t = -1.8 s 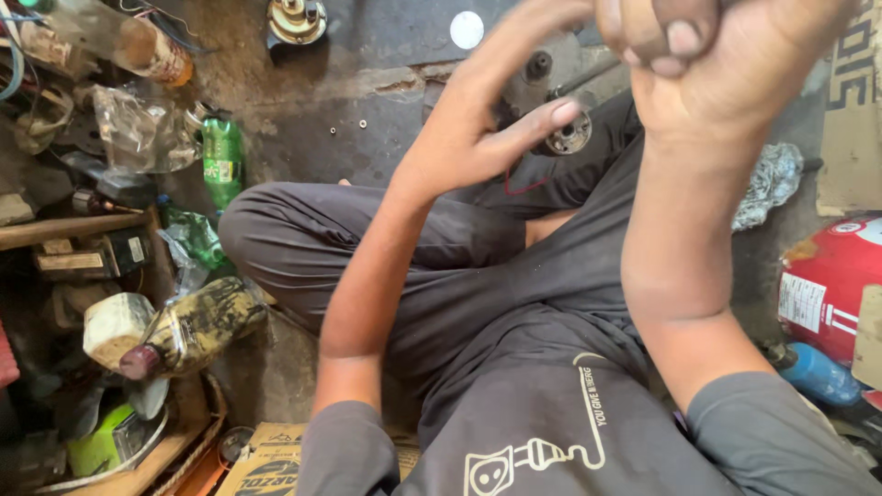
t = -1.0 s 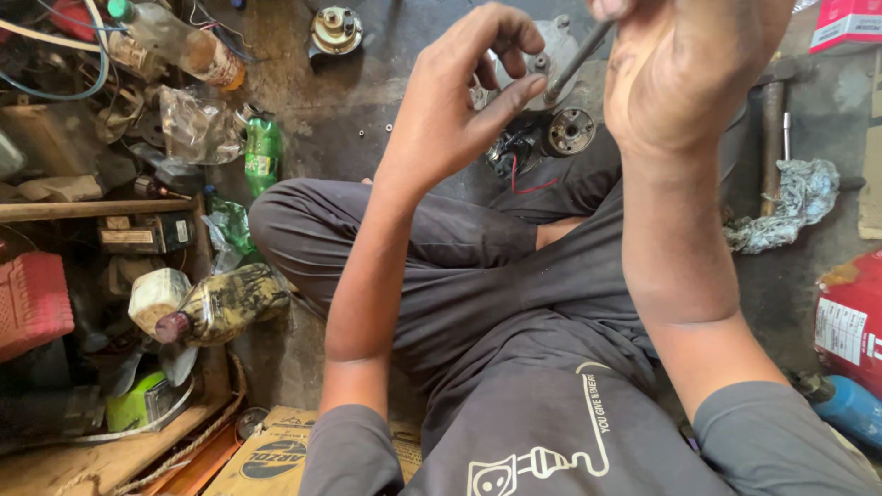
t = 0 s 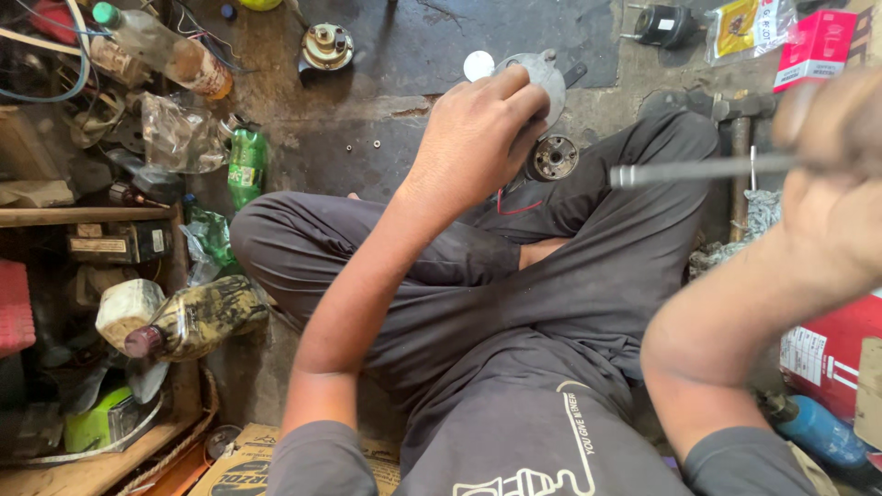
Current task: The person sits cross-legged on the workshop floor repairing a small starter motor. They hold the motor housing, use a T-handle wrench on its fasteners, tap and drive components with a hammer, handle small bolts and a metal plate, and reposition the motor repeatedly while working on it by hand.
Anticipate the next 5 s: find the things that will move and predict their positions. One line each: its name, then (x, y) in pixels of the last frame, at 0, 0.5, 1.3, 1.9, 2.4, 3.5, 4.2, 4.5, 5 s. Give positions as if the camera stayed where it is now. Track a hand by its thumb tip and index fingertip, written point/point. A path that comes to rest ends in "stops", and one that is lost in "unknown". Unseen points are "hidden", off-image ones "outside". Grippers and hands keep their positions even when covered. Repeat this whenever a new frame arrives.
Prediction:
metal T-handle socket wrench: (751, 165) (553, 325) (569, 313) stops
grey starter motor with red wire: (526, 102) (522, 105) (515, 104) (511, 111) (510, 112) (509, 115) (526, 122) (545, 131) (540, 128)
left hand: (544, 125)/(537, 112) (484, 89)/(491, 75) (499, 85)/(516, 59) (505, 86)/(511, 62) (503, 88)/(509, 63) (500, 96)/(510, 64) (518, 108)/(524, 80) (532, 134)/(546, 102) (519, 126)/(531, 105)
right hand: (840, 129)/(812, 134) (555, 335)/(539, 311) (557, 143)/(535, 117) (574, 129)/(555, 110) (567, 133)/(537, 117) (555, 150)/(554, 140) (569, 145)/(574, 142) (569, 135)/(591, 140) (564, 133)/(578, 131)

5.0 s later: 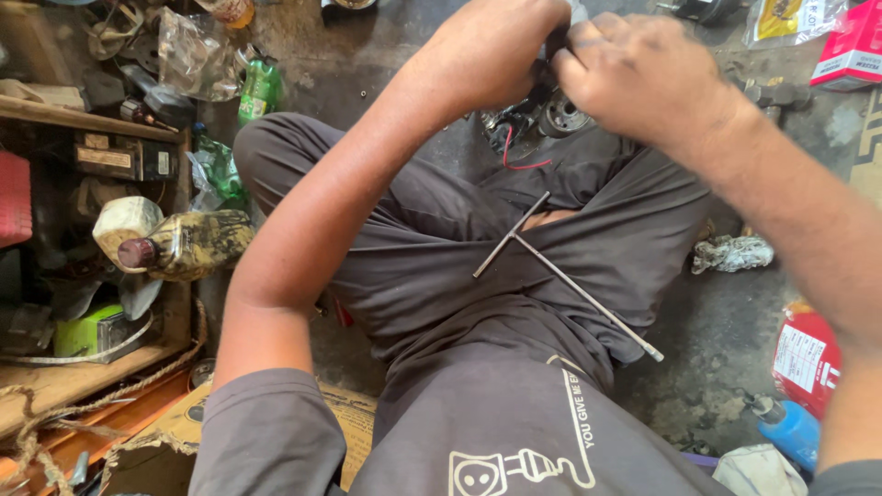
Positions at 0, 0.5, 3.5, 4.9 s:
metal T-handle socket wrench: (571, 282) (571, 282) (571, 282) outside
grey starter motor with red wire: (551, 55) (538, 58) (533, 20) (533, 20)
right hand: (576, 68)/(591, 67) (574, 68)/(582, 63) outside outside

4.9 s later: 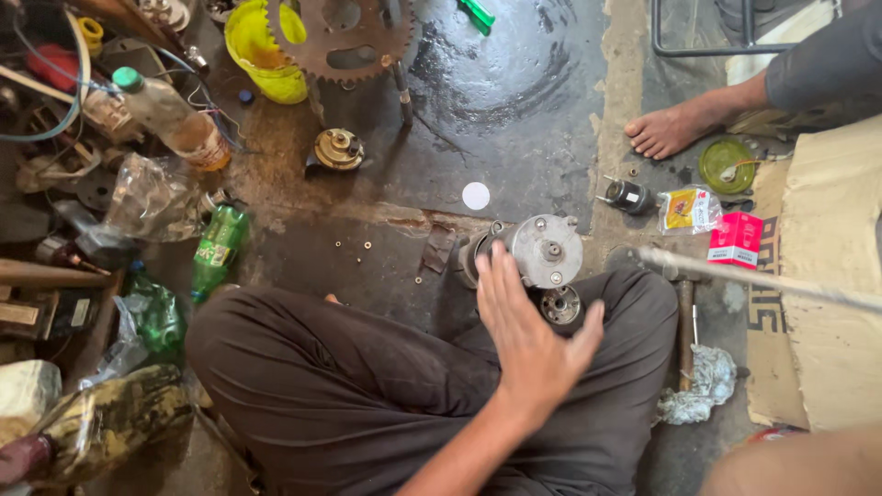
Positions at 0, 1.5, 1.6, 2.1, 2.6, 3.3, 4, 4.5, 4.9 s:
metal T-handle socket wrench: (779, 284) (699, 201) (727, 191) (751, 184) (749, 208) (708, 259) (754, 236) (777, 216) (761, 201)
left hand: (596, 300)/(507, 252) (547, 291)/(553, 227) (548, 286)/(559, 227) (546, 293)/(557, 226) (548, 293)/(552, 226) (553, 292)/(561, 210) (543, 294)/(555, 217) (546, 286)/(554, 212) (550, 283)/(552, 212)
right hand: outside (789, 100)/outside (825, 79)/outside (848, 82)/(874, 52) (823, 88)/(838, 103) (803, 84)/(793, 155) outside/(816, 132) outside/(831, 94) outside/(780, 32)

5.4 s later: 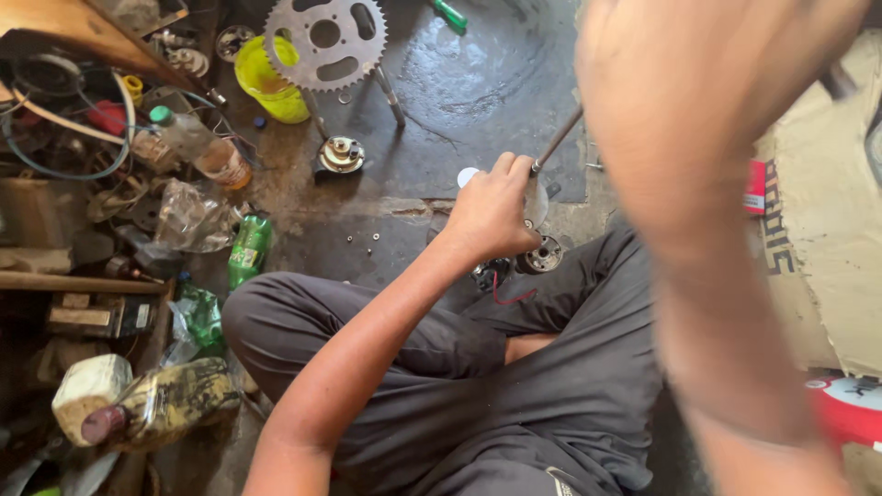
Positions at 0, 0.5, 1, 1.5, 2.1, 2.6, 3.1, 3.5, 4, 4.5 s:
metal T-handle socket wrench: (569, 124) (620, 72) (604, 133) (582, 132) (572, 119) (580, 128) (610, 100) (589, 122) (600, 146) (575, 143)
grey starter motor with red wire: (518, 214) (518, 218) (514, 214) (514, 219) (516, 223) (514, 232) (518, 231) (521, 228) stops
left hand: (530, 239)/(526, 169) (532, 254)/(545, 178) (524, 251)/(528, 161) (518, 264)/(511, 181) (518, 263)/(513, 183) (456, 250)/(470, 196) (498, 261)/(482, 200) stops
right hand: (699, 15)/(662, 70) outside/(675, 2) outside/(687, 39) (658, 62)/(637, 114) (590, 61)/(603, 106) (614, 82)/(621, 125) (632, 111)/(606, 148) (586, 58)/(589, 106) (658, 88)/(627, 134) (624, 52)/(620, 109)

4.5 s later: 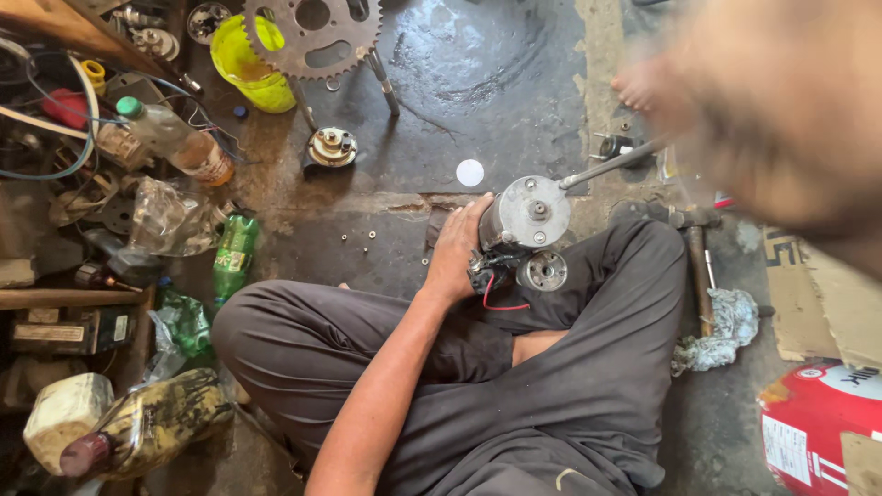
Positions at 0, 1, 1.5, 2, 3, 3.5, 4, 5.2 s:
metal T-handle socket wrench: (637, 153) (665, 156) (655, 129) (672, 143) (634, 94) (695, 136) (705, 79) (656, 137)
grey starter motor with red wire: (525, 219) (544, 221) (544, 221) (544, 221) hidden hidden hidden (547, 220)
left hand: (502, 255)/(485, 196) (584, 208)/(593, 139) (617, 166)/(616, 143) (628, 177)/(622, 147) (615, 154)/(628, 114) (633, 171)/(643, 141) (613, 170)/(636, 118) (582, 229)/(576, 165)
right hand: (712, 49)/(690, 114) outside/(743, 53) (815, 45)/(770, 48) outside/(725, 107) (745, 38)/(728, 16) outside/(820, 40) (828, 114)/(769, 110) (810, 120)/(723, 138)

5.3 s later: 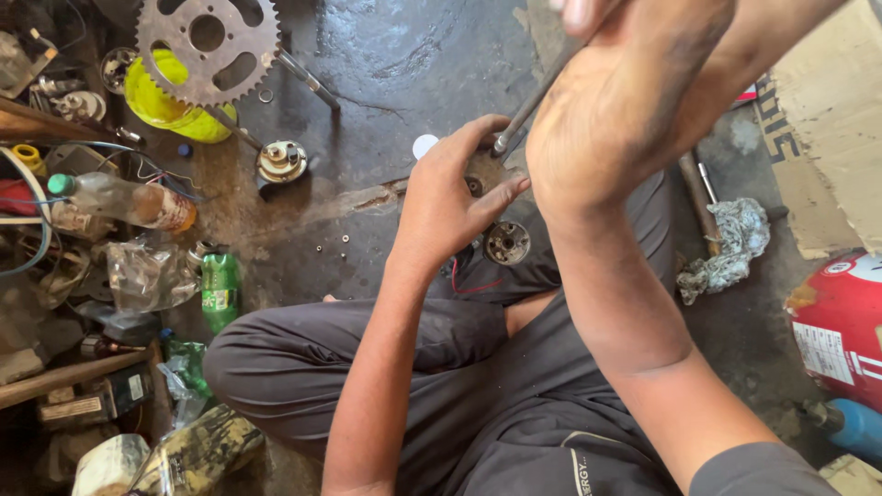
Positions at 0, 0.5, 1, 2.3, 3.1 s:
metal T-handle socket wrench: (549, 80) (536, 57) (546, 90) (540, 24) outside
left hand: (524, 188)/(501, 121) (525, 184)/(500, 121) (513, 168)/(503, 126) (515, 170)/(496, 129) (502, 141)/(481, 132)
right hand: (725, 23)/(632, 60) outside outside outside outside

